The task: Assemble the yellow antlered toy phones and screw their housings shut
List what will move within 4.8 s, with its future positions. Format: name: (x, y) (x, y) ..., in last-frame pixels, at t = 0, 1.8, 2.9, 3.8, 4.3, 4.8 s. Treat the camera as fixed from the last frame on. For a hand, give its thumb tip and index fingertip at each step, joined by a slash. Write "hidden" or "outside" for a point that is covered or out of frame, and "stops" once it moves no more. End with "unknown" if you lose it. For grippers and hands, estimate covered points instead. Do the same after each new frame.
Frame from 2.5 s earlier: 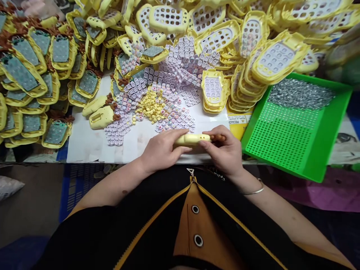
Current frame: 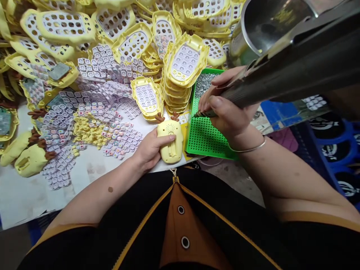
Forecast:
dark electric screwdriver: (281, 75) (291, 117) (298, 92) hidden hidden (344, 73)
left hand: (179, 136)/(177, 126) (180, 142)/(179, 130) (180, 140)/(180, 129) (180, 142)/(179, 132) (179, 140)/(179, 129) (176, 129)/(174, 121)
right hand: (211, 99)/(211, 84) (181, 138)/(179, 128) (239, 104)/(247, 84) unknown

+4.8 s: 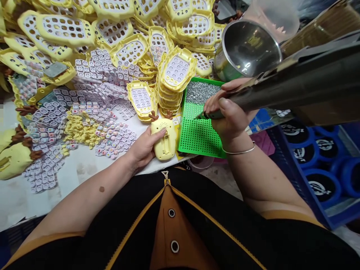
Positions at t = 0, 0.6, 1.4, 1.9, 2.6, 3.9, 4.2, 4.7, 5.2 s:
yellow antlered toy phone: (163, 138) (163, 135) (163, 136) (164, 137) (163, 136) (164, 137) (164, 138) (156, 139) (123, 172)
dark electric screwdriver: (287, 84) (286, 82) (264, 159) (268, 124) (273, 86) (237, 185) (231, 181) (281, 194) (348, 221)
left hand: (169, 129)/(167, 123) (169, 134)/(168, 124) (170, 134)/(166, 122) (171, 135)/(166, 126) (171, 134)/(166, 124) (171, 134)/(166, 124) (170, 134)/(167, 125) (149, 125)/(162, 127) (95, 159)/(132, 147)
right hand: (223, 102)/(226, 90) (216, 104)/(217, 94) (196, 165)/(199, 156) unknown

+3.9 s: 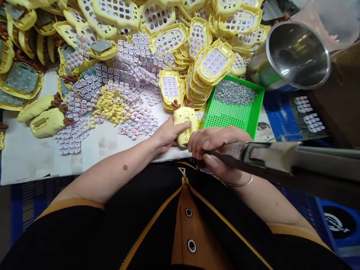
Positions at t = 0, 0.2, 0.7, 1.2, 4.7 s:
yellow antlered toy phone: (186, 125) (186, 127) (180, 125) (152, 143) (143, 144)
dark electric screwdriver: (287, 163) (280, 159) (334, 181) outside hidden
left hand: (195, 122)/(190, 114) (194, 123)/(190, 115) (179, 108)/(188, 114) (136, 122)/(163, 123) (148, 156)/(147, 141)
right hand: (199, 159)/(206, 156) (195, 161)/(204, 159) outside/(335, 160) (183, 185)/(184, 155) (139, 180)/(137, 145)

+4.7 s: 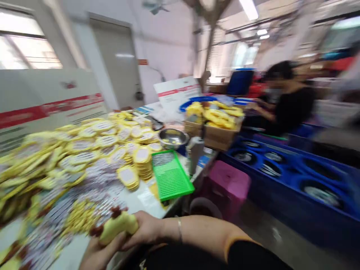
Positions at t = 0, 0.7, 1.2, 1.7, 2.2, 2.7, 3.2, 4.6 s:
yellow antlered back housing with circuit board: outside outside outside outside outside outside (32, 261) (90, 235)
bunch of white rubber keypads: outside outside outside outside (28, 265) (43, 237) hidden (47, 245)
left hand: (124, 234)/(123, 225) outside outside/(17, 269) unknown
right hand: (119, 265)/(115, 235) outside/(112, 268) (93, 269)/(104, 264) outside outside outside (104, 258)/(95, 226) (124, 191)/(126, 193)

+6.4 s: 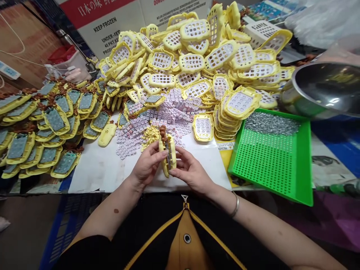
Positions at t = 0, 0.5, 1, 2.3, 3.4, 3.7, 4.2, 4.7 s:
yellow antlered back housing with circuit board: (164, 155) (168, 155) (171, 169) (184, 176) (175, 161) (179, 161) (185, 156) (179, 163)
yellow front housing with keypad: (172, 154) (175, 157) (176, 166) (186, 172) (176, 157) (180, 157) (186, 153) (179, 160)
left hand: (170, 152)/(171, 145) (177, 160)/(173, 138) (164, 159)/(170, 147) (193, 171)/(188, 163) (179, 162)/(178, 153) (179, 164)/(179, 158) (184, 162)/(183, 147) (181, 168)/(183, 160)
right hand: (169, 173)/(170, 147) (169, 179)/(169, 149) (183, 183)/(167, 174) (182, 153)/(190, 164) (182, 169)/(177, 155) (182, 168)/(180, 159) (191, 160)/(187, 150) (183, 160)/(185, 159)

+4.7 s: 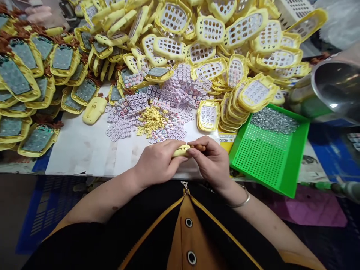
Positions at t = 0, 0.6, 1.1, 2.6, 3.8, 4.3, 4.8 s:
yellow antlered back housing with circuit board: (182, 151) (183, 149) (179, 149) (166, 137) (170, 133) (206, 128) (213, 143)
yellow front housing with keypad: (182, 148) (183, 146) (179, 146) (162, 140) (168, 135) (202, 133) (211, 145)
left hand: (184, 156)/(186, 148) (177, 154)/(182, 146) (169, 156)/(172, 146) (158, 125)/(167, 126) (161, 113)/(172, 121) (204, 120)/(207, 112) (218, 135)/(218, 128)
right hand: (188, 148)/(190, 147) (187, 149)/(192, 144) (187, 151)/(193, 146) (163, 161)/(175, 150) (166, 159)/(172, 154) unknown

